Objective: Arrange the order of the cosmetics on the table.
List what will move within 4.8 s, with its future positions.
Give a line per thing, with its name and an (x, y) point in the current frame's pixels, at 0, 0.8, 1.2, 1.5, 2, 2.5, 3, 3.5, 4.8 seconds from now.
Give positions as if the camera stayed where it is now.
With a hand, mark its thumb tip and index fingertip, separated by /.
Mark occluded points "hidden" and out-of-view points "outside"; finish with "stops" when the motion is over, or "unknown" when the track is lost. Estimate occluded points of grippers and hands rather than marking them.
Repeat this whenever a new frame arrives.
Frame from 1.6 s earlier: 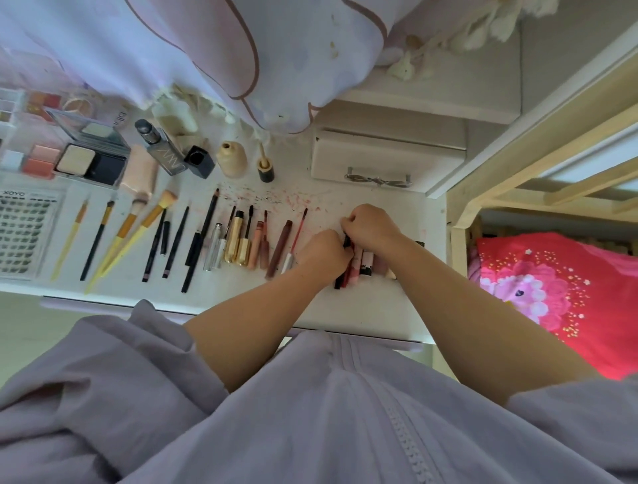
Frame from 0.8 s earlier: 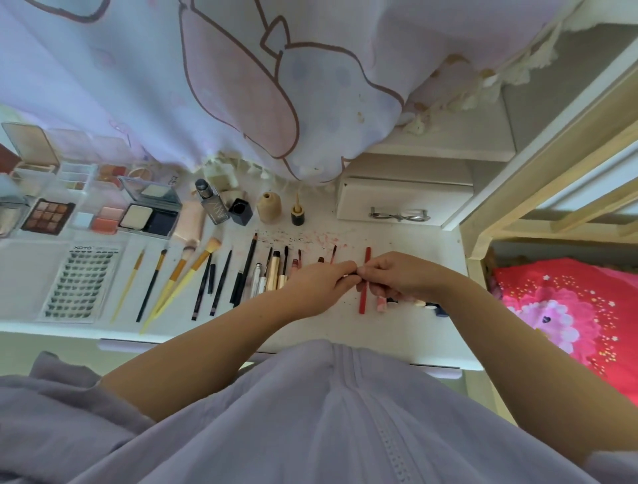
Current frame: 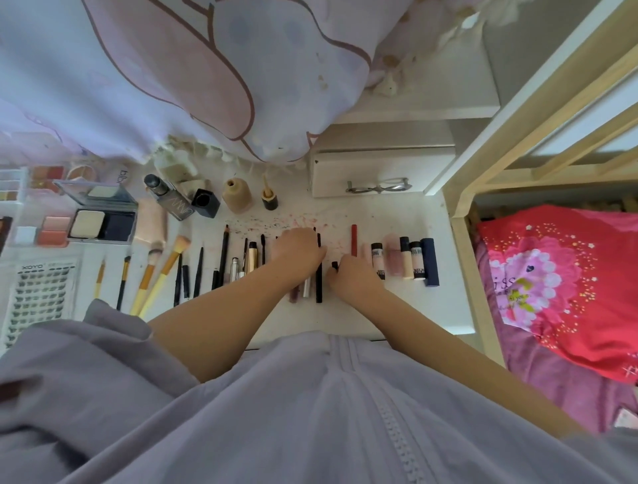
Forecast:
black eyeliner pen: (319, 271) (327, 282) stops
black eyeliner cap: (335, 265) hidden hidden hidden hidden (318, 279) (318, 279) (318, 279) hidden
red liner pen: (354, 247) (349, 259) (358, 253) (367, 273) (346, 266) (338, 278) (346, 278) (357, 278) (357, 278)
red liner cap: hidden hidden hidden hidden (395, 256) (343, 281) hidden hidden (338, 278)
small pink lipstick: (364, 254) (364, 254) (364, 254) (364, 254) (364, 254) (366, 262) (368, 270) (376, 246) (377, 214)
left hand: (319, 243)/(308, 255) (343, 255)/(337, 246) (357, 248)/(348, 257) (361, 263)/(351, 269) (342, 254)/(342, 260) (331, 241)/(318, 255) (364, 241)/(352, 245) (371, 252)/(360, 247) (355, 216)/(347, 210)
right hand: (335, 266)/(340, 282) (350, 227)/(360, 234) (358, 242)/(358, 258) (363, 260)/(366, 279) (394, 253)/(393, 265) (343, 262)/(348, 278) (384, 237)/(385, 247) (367, 230)/(384, 255) (366, 209)/(368, 213)

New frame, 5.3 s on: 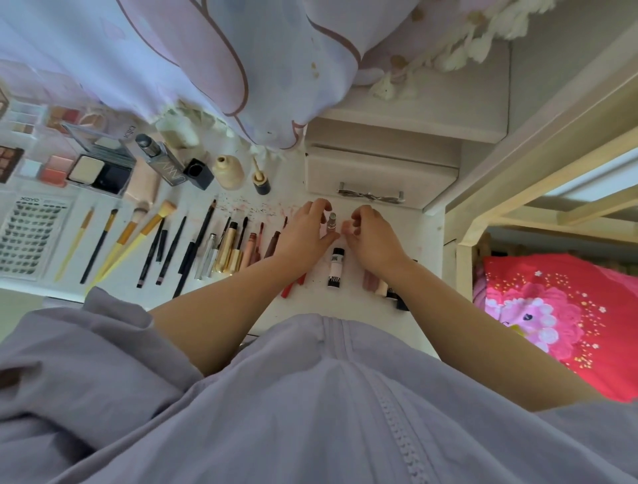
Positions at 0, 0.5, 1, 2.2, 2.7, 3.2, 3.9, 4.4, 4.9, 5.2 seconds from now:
white lip tint bottle: (336, 268) (330, 270) (321, 286) (302, 289) (309, 288) (294, 269) (323, 251) stops
black and white applicator cap: (338, 253) (329, 260) (333, 290) (309, 299) (329, 308) (360, 293) (341, 257) stops
mauve lip gloss tube: (370, 281) (370, 281) (370, 281) (370, 281) (370, 281) (370, 281) (370, 281) (370, 281) (368, 269) (374, 266)
pink gloss applicator cap: hidden hidden hidden hidden hidden hidden hidden (376, 253) (375, 253) (389, 257)
left hand: (339, 228)/(330, 209) (334, 272)/(322, 263) (328, 274)/(319, 275) (304, 277)/(303, 282) (316, 281)/(314, 279) (299, 282)/(299, 265) (323, 251)/(320, 241) (358, 288)/(350, 279) (359, 277)/(350, 269) (364, 274)/(356, 269)
right hand: (347, 224)/(352, 217) (329, 250)/(341, 250) (336, 250)/(343, 278) (324, 276)/(322, 278) (332, 260)/(333, 296) (365, 282)/(360, 276) (341, 255)/(346, 248) (377, 241)/(379, 242) (367, 235)/(378, 244) (377, 229)/(383, 259)

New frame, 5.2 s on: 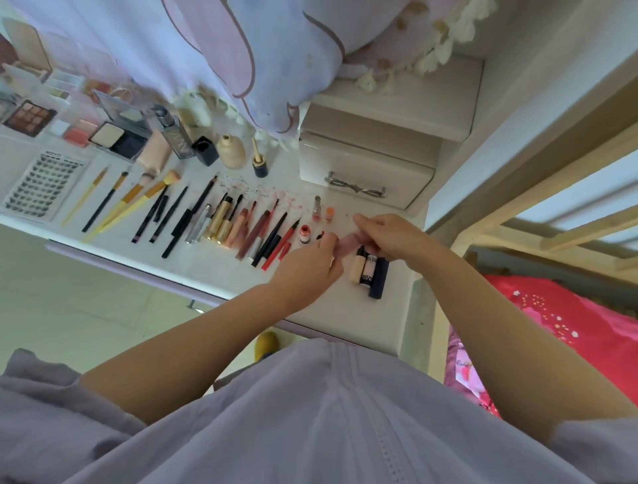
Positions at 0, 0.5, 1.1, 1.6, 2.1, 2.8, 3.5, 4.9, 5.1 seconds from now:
mauve lip gloss tube: (347, 245) (353, 224) (342, 224) (343, 221) (344, 219) (346, 220) (347, 226) (289, 234) (297, 252)
pink gloss applicator cap: (361, 237) (360, 233) (360, 226) (361, 223) (362, 222) (364, 224) (372, 232) (359, 255) (337, 269)
left hand: (337, 252)/(331, 248) (357, 229)/(349, 249) (347, 229)/(337, 231) (350, 226)/(339, 226) (355, 225)/(344, 225) (355, 228)/(343, 226) (355, 232)/(345, 230) (293, 243)/(291, 238) (302, 258)/(301, 249)
right hand: (353, 212)/(357, 242) (357, 204)/(355, 226) (359, 204)/(349, 237) (358, 200)/(351, 233) (356, 213)/(358, 228) (361, 211)/(355, 229) (367, 208)/(361, 245) (358, 252)/(351, 249) (332, 266)/(337, 263)

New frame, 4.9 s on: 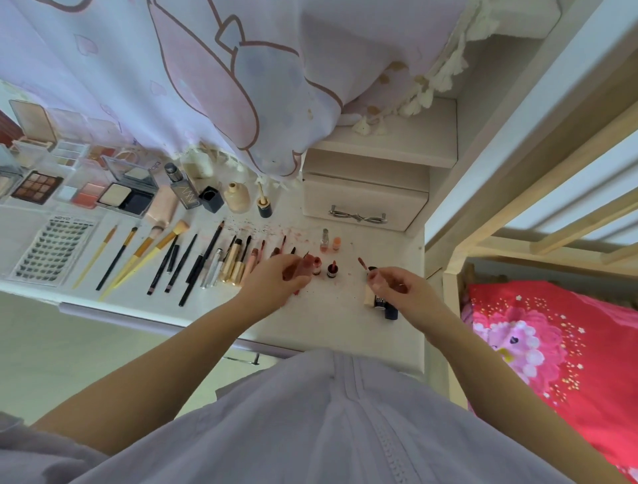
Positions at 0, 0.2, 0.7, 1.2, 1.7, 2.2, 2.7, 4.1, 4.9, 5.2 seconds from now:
mauve lip gloss tube: (304, 266) (313, 283) (305, 284) stops
pink gloss applicator cap: (375, 278) (353, 294) (327, 291) stops
beige lip gloss tube: (369, 296) (369, 296) (369, 296) (369, 296) (370, 281) (402, 260) (406, 261) (396, 259) (393, 262) (383, 258)
black gloss applicator cap: (372, 273) (372, 273) (372, 273) (372, 273) (370, 271) (409, 252) (415, 257) (417, 254) (409, 261) (422, 259)
left hand: (310, 274)/(306, 270) (318, 288)/(315, 280) (308, 283)/(302, 269) (364, 272)/(364, 267) (364, 292)/(357, 287) (401, 260)/(387, 261) (405, 259)/(394, 269) (397, 260)/(387, 264) (391, 264)/(379, 269) (379, 259)/(369, 263)
right hand: (373, 276)/(366, 274) (348, 292)/(353, 289) (326, 290)/(330, 282) (391, 254)/(381, 252) (377, 262)/(365, 262) (402, 235)/(406, 254) (411, 245)/(407, 255) (410, 240)/(407, 264) (404, 253)/(394, 257) (417, 257)/(410, 258)

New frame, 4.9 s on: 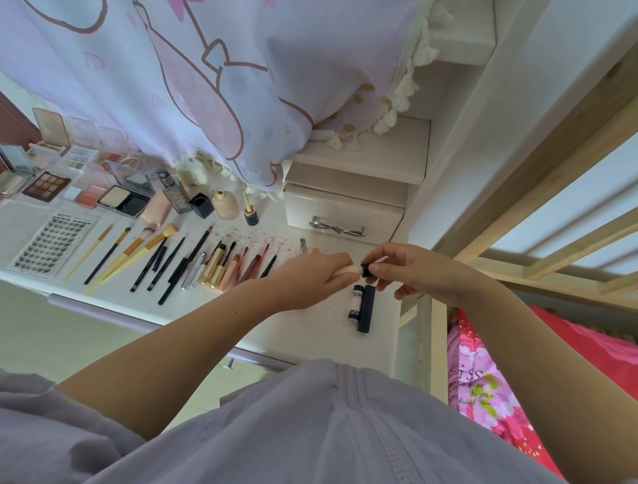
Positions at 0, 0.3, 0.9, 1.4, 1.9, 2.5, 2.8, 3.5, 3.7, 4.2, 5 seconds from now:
beige lip gloss tube: (350, 270) (344, 267) (356, 260) stops
black gloss applicator cap: (368, 270) (383, 270) (388, 272) (372, 263) stops
white lip tint bottle: (356, 304) (356, 304) (356, 304) (356, 304) (350, 298) (367, 286) (367, 285) (365, 282) (363, 279) (363, 278) (345, 291)
black and white applicator cap: (358, 289) (358, 289) (358, 289) (358, 289) (353, 288) (375, 284) (375, 286) (378, 281) (378, 279) (375, 278) (391, 292)
left hand: (356, 274)/(344, 278) (345, 269)/(338, 273) (359, 254)/(355, 257) (354, 253)/(341, 251) (354, 298)/(338, 300) (371, 283)/(361, 289) (371, 284)/(362, 294) (370, 282)/(358, 288) (370, 280)/(360, 285) (370, 278)/(360, 284) (347, 290)/(345, 292)
right hand: (367, 263)/(359, 268) (382, 269)/(376, 270) (386, 276)/(387, 266) (372, 266)/(374, 254) (357, 282)/(357, 282) (369, 273)/(376, 294) (370, 279)/(368, 283) (371, 266)/(372, 292) (372, 263)/(370, 285) (370, 267)/(369, 282) (387, 289)/(378, 291)

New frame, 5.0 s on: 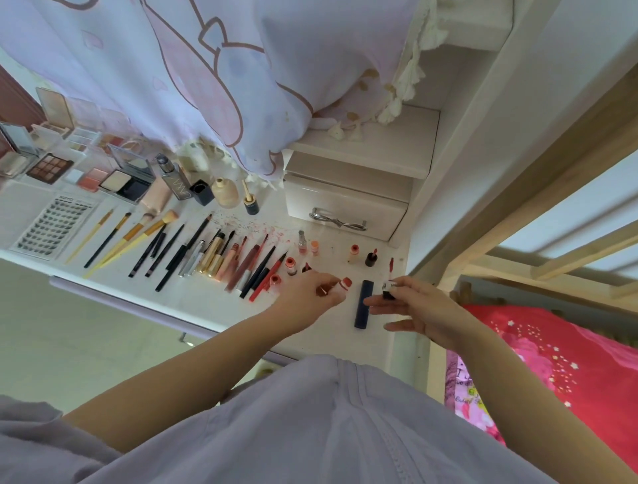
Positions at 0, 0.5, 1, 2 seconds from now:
black and white applicator cap: (389, 289) (358, 274) stops
navy rectangular lipstick: (364, 304) (364, 304) (364, 304) (361, 324)
left hand: (343, 286)/(342, 287) (344, 276)/(340, 275) (344, 295)/(333, 289) (362, 328)/(355, 319)
right hand: (385, 286)/(375, 288) (353, 275)/(356, 269) (367, 285)/(378, 277) (359, 312)/(361, 332)

